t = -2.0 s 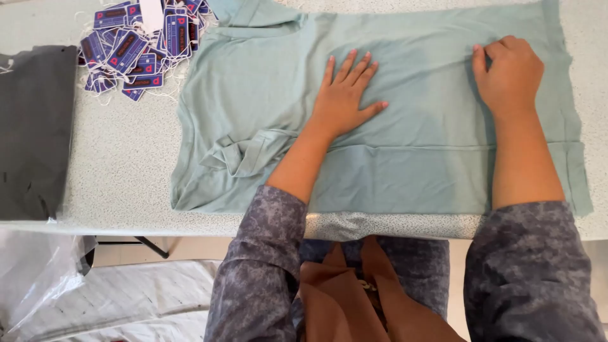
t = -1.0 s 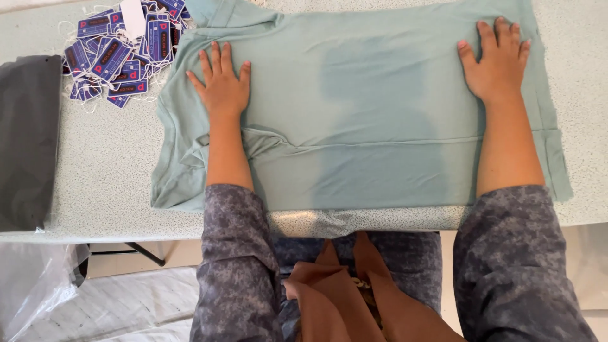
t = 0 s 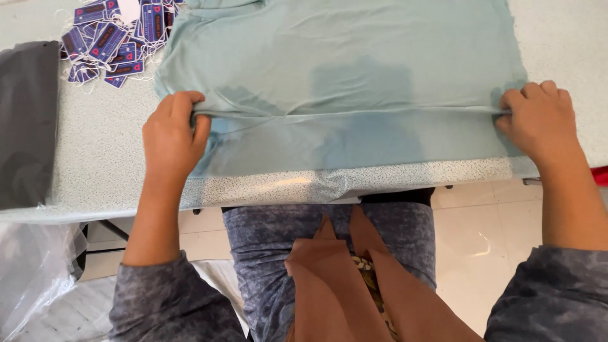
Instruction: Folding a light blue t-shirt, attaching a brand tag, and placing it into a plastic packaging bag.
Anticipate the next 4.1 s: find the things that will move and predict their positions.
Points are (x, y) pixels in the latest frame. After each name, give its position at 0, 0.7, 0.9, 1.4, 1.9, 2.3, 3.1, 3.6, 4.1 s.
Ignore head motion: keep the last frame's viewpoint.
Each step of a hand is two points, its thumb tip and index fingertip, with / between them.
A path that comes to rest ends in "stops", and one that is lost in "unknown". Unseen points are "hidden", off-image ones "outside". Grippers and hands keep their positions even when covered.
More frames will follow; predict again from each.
light blue t-shirt: (347, 85) (340, 130) (340, 131) (340, 92) (348, 98) (346, 100) (344, 110) stops
left hand: (197, 116)/(197, 101) (208, 293)/(210, 285) (206, 307)/(213, 293) (160, 101)/(165, 91) (187, 147)/(172, 145) (167, 160)/(159, 145) (165, 191)/(147, 164) (194, 205)/(166, 178) (258, 202)/(260, 190)
right hand: (504, 118)/(508, 109) (560, 201)/(561, 198) (563, 198)/(560, 199) (553, 98)/(550, 103) (533, 102)/(543, 100) (535, 116)/(550, 99) (534, 121)/(565, 101) (479, 138)/(523, 112) (243, 144)/(218, 125)

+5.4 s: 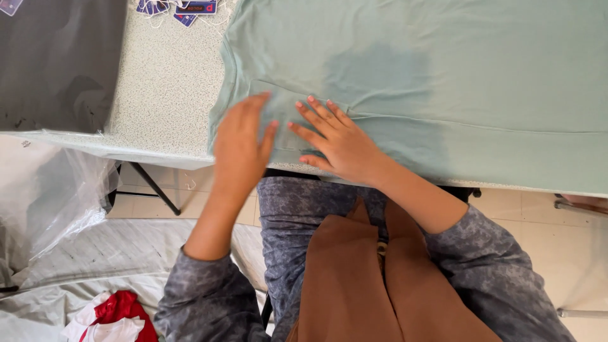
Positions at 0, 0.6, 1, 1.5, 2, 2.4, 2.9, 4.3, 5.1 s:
light blue t-shirt: (409, 93) (409, 93) (409, 93) (391, 88) (397, 100) (422, 111) (422, 115) (415, 107) (410, 95)
left hand: (276, 121)/(267, 94) (274, 86)/(258, 55) (292, 51)/(282, 37) outside unknown
right hand: (299, 160)/(288, 127) (524, 142)/(538, 113) (591, 94)/outside (581, 8)/outside outside outside/(607, 75) outside/(607, 90) outside (582, 54)/(602, 34)

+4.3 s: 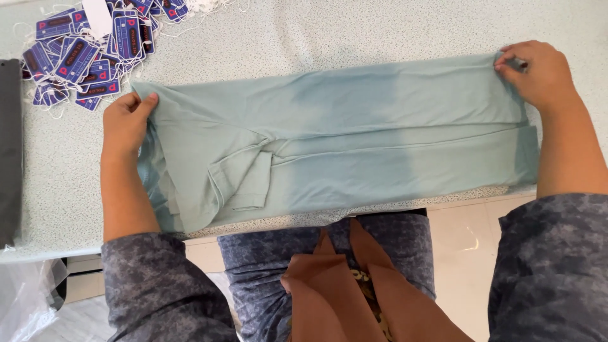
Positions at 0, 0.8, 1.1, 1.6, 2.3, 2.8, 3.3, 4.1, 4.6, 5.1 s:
light blue t-shirt: (337, 143) (326, 137) (326, 137) (346, 135) (342, 137) (341, 136) (339, 137) (345, 135) (340, 134) (340, 134)
left hand: (153, 96)/(148, 113) (197, 116)/(187, 94) (190, 119)/(189, 97) (157, 102)/(192, 107) (174, 111)/(184, 106) (168, 101)/(177, 99) (167, 99)/(177, 97) (172, 104)/(178, 106) (198, 108)/(191, 94) (212, 115)/(178, 84)
right hand: (502, 67)/(498, 64) (470, 68)/(483, 46) (444, 64)/(465, 38) (237, 166)/(221, 148) (243, 115)/(231, 88) (247, 108)/(242, 102) (246, 108)/(242, 101) (247, 102)/(244, 95) (234, 107)/(225, 90) (228, 145)/(225, 103)

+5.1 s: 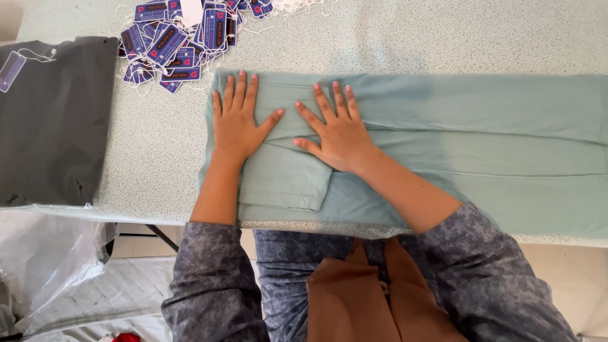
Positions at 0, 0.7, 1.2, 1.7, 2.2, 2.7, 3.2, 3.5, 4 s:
light blue t-shirt: (410, 150) (411, 155) (400, 185) (405, 213) (464, 205) (478, 172) (425, 132) (415, 119) (415, 119)
left hand: (283, 112)/(256, 78) (228, 192)/(211, 188) (187, 240)/(192, 220) (195, 198)/(203, 192) (374, 90)/(374, 72) (458, 91)/(454, 86) (358, 77)/(351, 79) (361, 93)/(343, 81) (347, 185)/(332, 199)
right hand: (294, 144)/(298, 103) (260, 178)/(272, 125) (232, 245)/(208, 222) (279, 284)/(254, 265) outside/(572, 185) outside/(607, 184) (531, 53)/(541, 31) (497, 80)/(527, 43) (436, 164)/(456, 129)

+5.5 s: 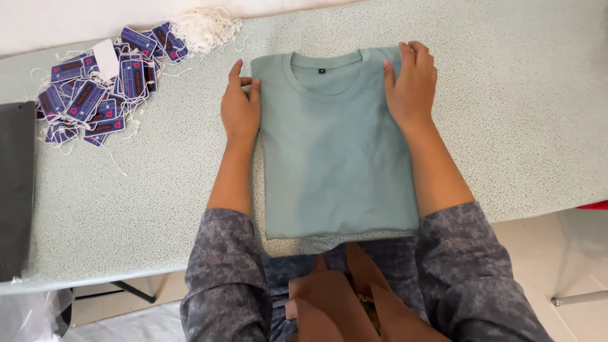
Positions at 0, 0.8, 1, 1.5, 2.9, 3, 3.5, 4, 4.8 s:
light blue t-shirt: (337, 147) (331, 146) (321, 151) (312, 146) stops
blue brand tag with string: hidden hidden hidden hidden hidden hidden hidden (138, 71) (194, 61)
blue brand tag with string: hidden hidden hidden hidden (149, 80) (150, 82) (88, 48) (107, 76) (131, 109)
left hand: (255, 83)/(240, 63) (268, 85)/(250, 68) (254, 92)/(239, 73) (304, 127)/(292, 95) (325, 121)/(322, 94) (324, 129)/(317, 96) (306, 128)/(301, 99) (307, 126)/(298, 96) (306, 130)/(297, 98)
right hand: (383, 64)/(400, 44) (347, 89)/(363, 55) (320, 117)/(325, 84) (322, 110)/(329, 84) (149, 108)/(143, 53) (150, 109)/(147, 56) (76, 35)/(87, 11) (75, 33)/(88, 11) (201, 63)/(209, 55)

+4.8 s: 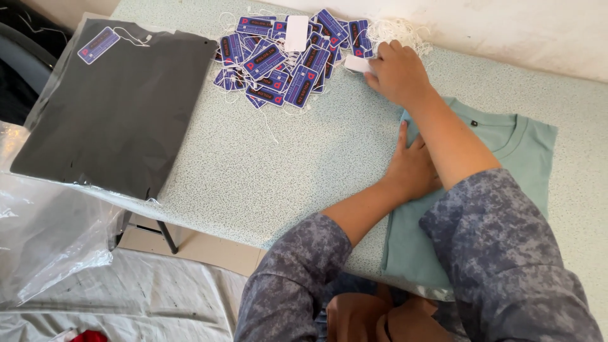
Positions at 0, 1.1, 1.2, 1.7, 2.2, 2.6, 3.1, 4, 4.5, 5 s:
blue brand tag with string: (361, 65) (433, 149) (429, 147) (425, 147) (438, 158) (438, 181) (441, 183) (441, 200) (439, 200) (447, 190)
left hand: (450, 177)/(451, 142) (436, 153)/(431, 126) (431, 149)/(424, 136) (426, 148)/(419, 141) (444, 163)/(438, 148) (445, 184)/(439, 176) (457, 201)/(462, 172) (462, 174)/(464, 166) (459, 137)/(458, 133) (454, 128)/(452, 125)
right hand: (369, 70)/(377, 65) (461, 155)/(456, 163) (469, 150)/(463, 157) (465, 154)/(442, 171) (491, 143)/(478, 150) (478, 137)/(481, 134) (459, 150)/(469, 149) (480, 150)/(486, 151) (474, 149)/(485, 148) (469, 149)/(478, 147)

